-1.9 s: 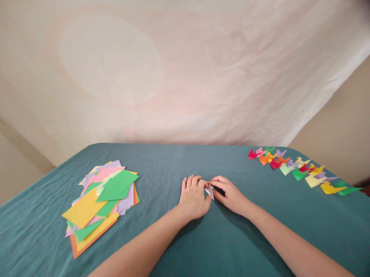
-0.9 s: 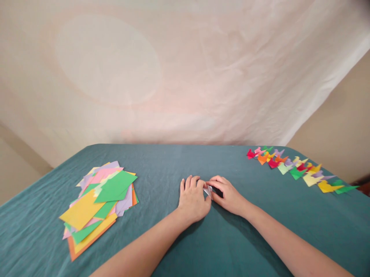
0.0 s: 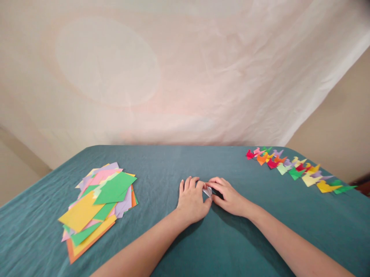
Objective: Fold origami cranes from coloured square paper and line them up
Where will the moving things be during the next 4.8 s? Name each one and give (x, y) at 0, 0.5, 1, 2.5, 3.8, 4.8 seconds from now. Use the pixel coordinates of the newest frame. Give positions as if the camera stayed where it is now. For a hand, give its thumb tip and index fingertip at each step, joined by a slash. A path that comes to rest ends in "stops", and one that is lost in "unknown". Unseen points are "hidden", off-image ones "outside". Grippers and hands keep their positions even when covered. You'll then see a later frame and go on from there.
left hand: (209, 199)/(206, 188) (204, 186)/(205, 190) (204, 190)/(205, 186) (207, 192)/(209, 187) (207, 192)/(209, 188) (214, 204)/(209, 183)
right hand: (214, 196)/(203, 185) (210, 193)/(202, 186) (209, 194)/(205, 183) (211, 192)/(207, 190) (211, 186)/(211, 186) (211, 195)/(203, 192)

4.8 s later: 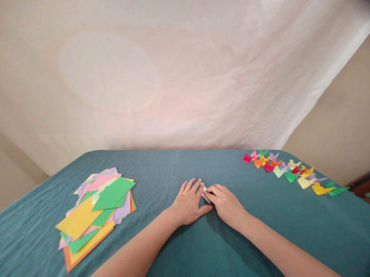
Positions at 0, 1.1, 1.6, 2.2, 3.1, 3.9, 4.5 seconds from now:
left hand: (212, 208)/(207, 186) (198, 192)/(198, 191) (199, 192)/(198, 193) (199, 194)/(201, 194) (204, 197)/(211, 192) (209, 203)/(211, 194) (209, 209)/(211, 195)
right hand: (209, 199)/(202, 196) (210, 198)/(202, 192) (210, 198)/(205, 198) (211, 198)/(205, 197) (211, 198)/(206, 198) (219, 193)/(209, 193) (213, 195)/(207, 195)

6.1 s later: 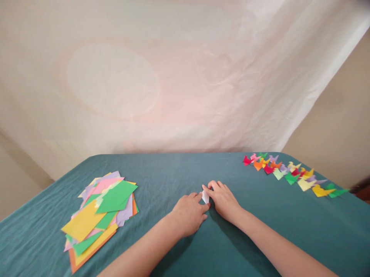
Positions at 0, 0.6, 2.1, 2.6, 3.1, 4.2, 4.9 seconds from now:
left hand: (207, 217)/(210, 208) (204, 205)/(207, 203) (206, 208)/(212, 195) (207, 206)/(212, 196) (209, 205)/(207, 199) (202, 192)/(201, 195) (202, 195)/(204, 192)
right hand: (213, 196)/(203, 188) (212, 200)/(205, 197) (216, 197)/(206, 199) (216, 194)/(206, 197) (214, 197)/(206, 199) (218, 199)/(205, 195) (207, 200)/(204, 197)

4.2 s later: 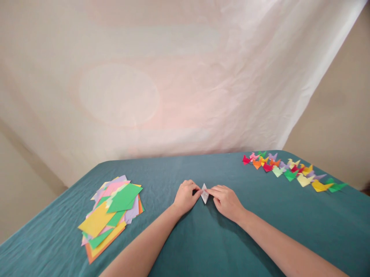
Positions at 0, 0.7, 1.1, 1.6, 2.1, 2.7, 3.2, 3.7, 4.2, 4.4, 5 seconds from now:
left hand: (202, 191)/(201, 193) (202, 193)/(204, 191) (205, 200)/(207, 196) (210, 208)/(209, 195) (210, 208)/(209, 193) (200, 199)/(209, 194) (201, 201)/(208, 193) stops
right hand: (217, 197)/(204, 193) (206, 198)/(204, 195) (207, 198)/(204, 194) (208, 196)/(204, 194) (211, 200)/(207, 199) (211, 199)/(205, 198) (213, 201)/(205, 198) (216, 201)/(205, 199) (216, 201)/(205, 199) (215, 201)/(204, 199) (213, 201)/(204, 203)

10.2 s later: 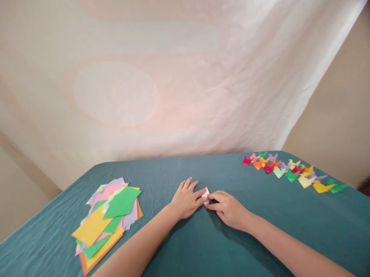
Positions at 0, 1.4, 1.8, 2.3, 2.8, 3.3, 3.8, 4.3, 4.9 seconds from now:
left hand: (205, 199)/(207, 189) (202, 201)/(209, 192) (202, 206)/(206, 195) (203, 210)/(208, 199) (201, 211)/(208, 201) (200, 211)/(209, 199) (201, 212)/(210, 201) (200, 210)/(209, 202) (199, 209)/(208, 199)
right hand: (215, 206)/(204, 208) (214, 223)/(203, 216) (214, 219)/(202, 217) (222, 201)/(211, 197) (221, 202)/(209, 198) (221, 203)/(208, 196) (220, 203)/(206, 195) (215, 204)/(203, 195) (210, 206)/(202, 198)

